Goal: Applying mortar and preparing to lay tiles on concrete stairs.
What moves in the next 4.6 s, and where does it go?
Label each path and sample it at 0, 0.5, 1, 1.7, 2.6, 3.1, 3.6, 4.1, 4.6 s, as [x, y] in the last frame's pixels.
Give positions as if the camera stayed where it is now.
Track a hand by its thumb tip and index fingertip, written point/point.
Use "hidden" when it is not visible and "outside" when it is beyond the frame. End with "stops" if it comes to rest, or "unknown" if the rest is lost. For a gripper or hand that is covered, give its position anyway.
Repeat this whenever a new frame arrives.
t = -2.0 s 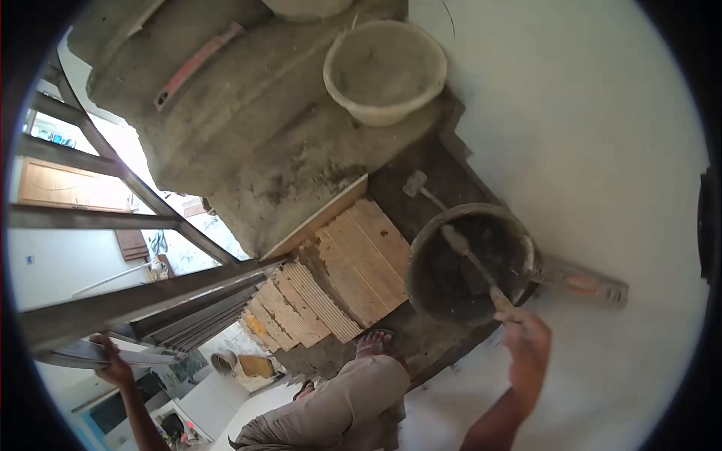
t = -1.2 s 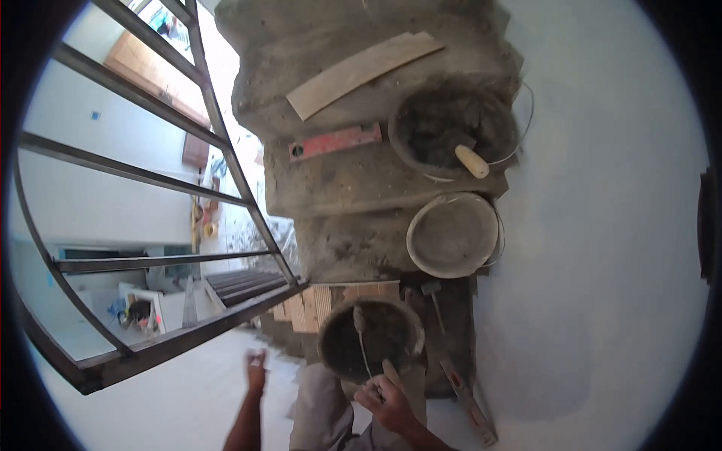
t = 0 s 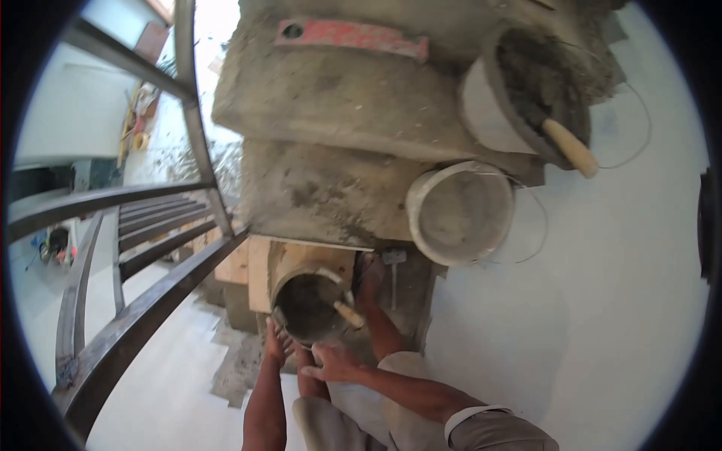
grey mortar bucket with wire handle: [311, 302] [314, 301] [320, 300] [328, 300] [332, 299] [332, 300] [333, 297] [329, 297] [327, 301]
steel trowel with wooden handle: [338, 307] [338, 307] [336, 301] [347, 303] [357, 309] [353, 309] [348, 320] [335, 310] [345, 316]
left hand: [270, 319]/[281, 326] [297, 328]/[274, 319] [303, 325]/[281, 318] [316, 326]/[292, 324] [318, 326]/[292, 302] [323, 326]/[296, 308] [317, 325]/[294, 303] [311, 324]/[292, 316] [304, 324]/[285, 311]
right hand: [305, 370]/[321, 357] [329, 352]/[337, 338] [343, 315]/[347, 307] [358, 317]/[360, 313] [369, 316]/[371, 313] [366, 321]/[367, 316] [356, 343]/[358, 331] [341, 335]/[343, 324] [361, 340]/[359, 332]

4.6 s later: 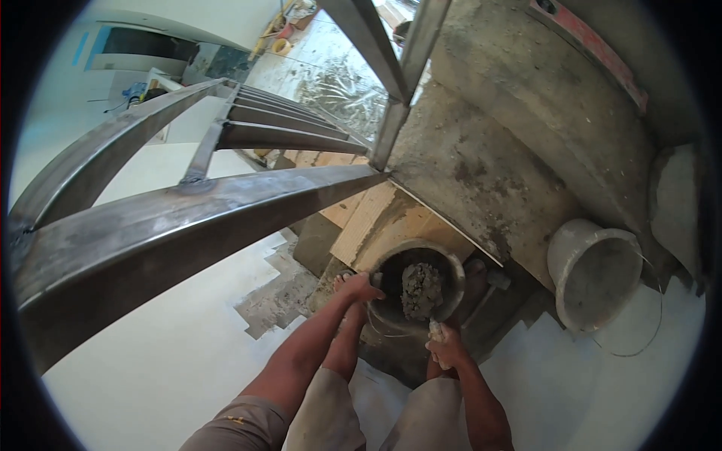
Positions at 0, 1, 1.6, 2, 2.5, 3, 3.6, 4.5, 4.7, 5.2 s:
grey mortar bucket with wire handle: [416, 288] [409, 287] [409, 287] [411, 283] [409, 284] [395, 259] [399, 270] [389, 246] stops
steel trowel with wooden handle: [430, 313] [506, 239] [457, 184] [490, 232] [452, 289] [425, 243] [427, 262] [410, 287] [452, 280] [502, 261]
left hand: [379, 297]/[366, 273] [377, 209]/[332, 180] [376, 141]/[340, 124] [380, 263]/[365, 246] [385, 272]/[375, 255] [374, 254]/[363, 242] [382, 269]/[373, 260] [355, 234]/[349, 230] [352, 234]/[349, 232] [359, 223]/[346, 212]
right hand: [427, 344]/[429, 335] [497, 270]/[501, 262] [460, 190]/[471, 187] [492, 248]/[494, 256] [459, 315]/[465, 306] [423, 254]/[427, 249] [427, 286]/[431, 277] [410, 310]/[413, 304] [448, 314]/[451, 304] [504, 272]/[521, 267]

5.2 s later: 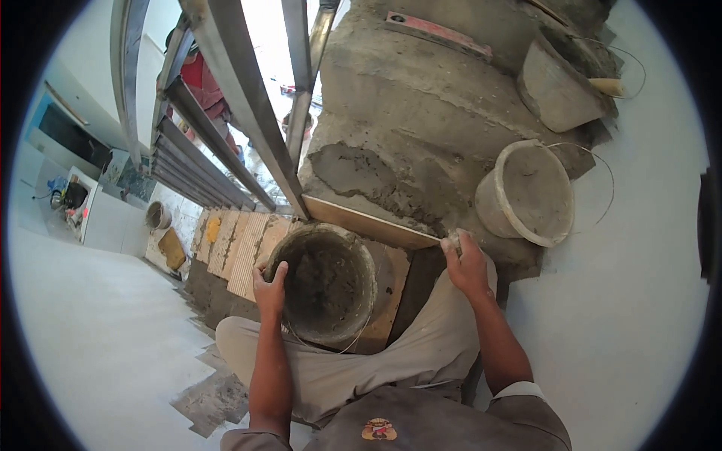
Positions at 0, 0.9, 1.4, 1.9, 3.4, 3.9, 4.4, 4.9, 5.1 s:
steel trowel with wooden handle: [440, 233] [441, 241] [464, 239] [448, 276] [426, 239] [420, 223] [421, 235] [467, 261] [446, 257]
left hand: [283, 264]/[268, 262] [393, 218]/[410, 229] [389, 224]/[412, 236] [387, 225]/[422, 232] [361, 222]/[397, 227] [352, 216]/[392, 224] [371, 232]/[402, 235] [383, 287]/[382, 275] [341, 289]/[333, 267]
right hand: [448, 241]/[461, 230] [446, 248]/[455, 256] [472, 241]/[472, 261] [454, 280]/[455, 298] [427, 228]/[416, 248] [420, 230]/[427, 238] [419, 229]/[411, 251] [466, 268]/[466, 278] [447, 259]/[443, 274]

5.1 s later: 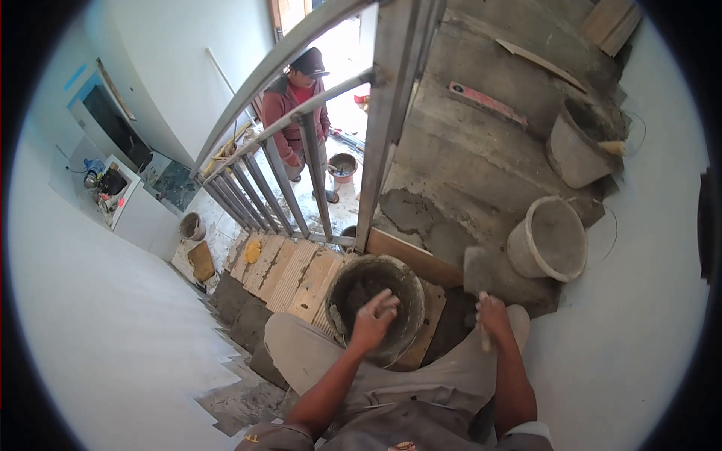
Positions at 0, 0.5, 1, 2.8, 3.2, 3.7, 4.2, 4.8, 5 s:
grey mortar bucket with wire handle: [373, 308] [373, 308] [376, 306] [405, 311] [399, 309] [392, 310] stops
steel trowel with wooden handle: [482, 291] [434, 258] [489, 299] [404, 337] [421, 327] [451, 235] [443, 230] [421, 242] [414, 236]
left hand: [394, 311]/[388, 292] [324, 294]/[312, 287] [346, 297]/[338, 286] [382, 307]/[371, 287] [358, 291]/[358, 287] [372, 234]/[361, 210] [379, 226]/[374, 210] stops
right hand: [483, 292]/[478, 306] [433, 267]/[436, 271] [491, 304]/[491, 317] [404, 351]/[407, 350] [426, 342]/[427, 343] [460, 263]/[462, 246] [447, 251]/[453, 234] [421, 248]/[423, 258] [415, 242]/[421, 252]

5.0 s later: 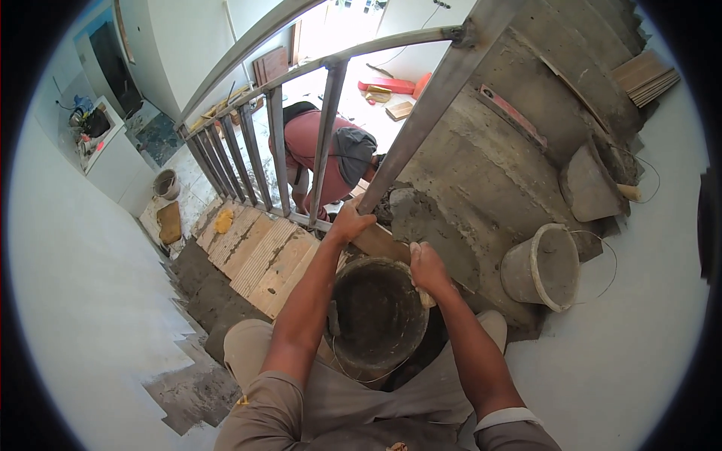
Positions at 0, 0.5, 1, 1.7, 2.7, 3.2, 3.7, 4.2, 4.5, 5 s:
steel trowel with wooden handle: [412, 237] [407, 243] [445, 251] [442, 265] [418, 232] [413, 247] [430, 232] [403, 226] [403, 236] [483, 279]
left hand: [373, 219]/[373, 199] [370, 217]/[372, 201] [371, 216]/[372, 203] [370, 216]/[372, 201] [368, 217]/[369, 207] [368, 215]/[370, 203] [366, 217]/[368, 204] [366, 222]/[371, 205] [365, 219]/[370, 206] [364, 222]/[358, 205]
right hand: [413, 244]/[416, 256] [409, 250]/[416, 262] [452, 254]/[450, 272] [449, 273]/[454, 289] [423, 233]/[422, 254] [427, 259]/[424, 264] [436, 237]/[432, 255] [404, 226]/[409, 248] [416, 240]/[419, 246] [484, 286]/[487, 295]

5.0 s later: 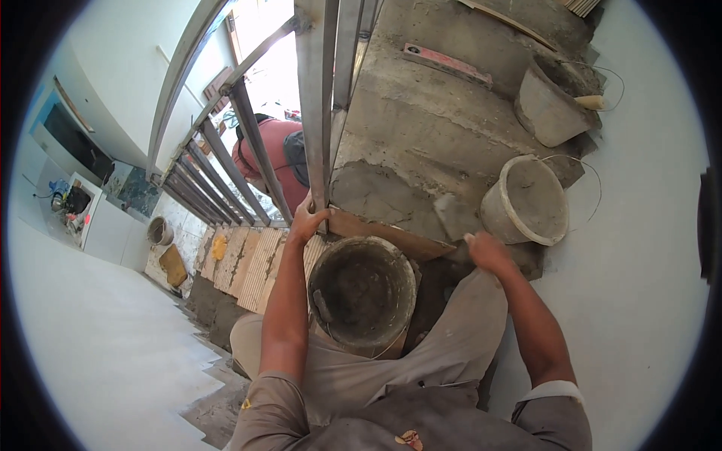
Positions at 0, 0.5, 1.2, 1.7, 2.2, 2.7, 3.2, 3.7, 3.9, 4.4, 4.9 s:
grey mortar bucket with wire handle: [361, 294] [375, 300] [392, 306] [384, 297] [389, 300] [385, 296] [379, 289] [377, 294] [370, 300] stops
steel trowel with wooden handle: [463, 231] [400, 276] [394, 312] [380, 307] [392, 316] [383, 322] [372, 317] [402, 316] [420, 300] [388, 181] [390, 184]
left hand: [330, 210]/[323, 195] [344, 288]/[345, 269] [360, 297]/[365, 274] [356, 288]/[360, 265] [365, 297]/[376, 270] [357, 292]/[357, 267] [343, 286]/[341, 268] [332, 283]/[332, 273] [320, 265]/[322, 265] [322, 147]/[323, 141] [329, 149]/[334, 139]
right hand: [464, 238]/[472, 246] [401, 296]/[403, 291] [400, 325]/[401, 322] [387, 322]/[389, 314] [398, 336]/[400, 329] [390, 337]/[389, 321] [375, 337]/[378, 332] [411, 337]/[412, 334] [433, 324]/[431, 320] [402, 204]/[406, 191] [397, 183]/[395, 203]

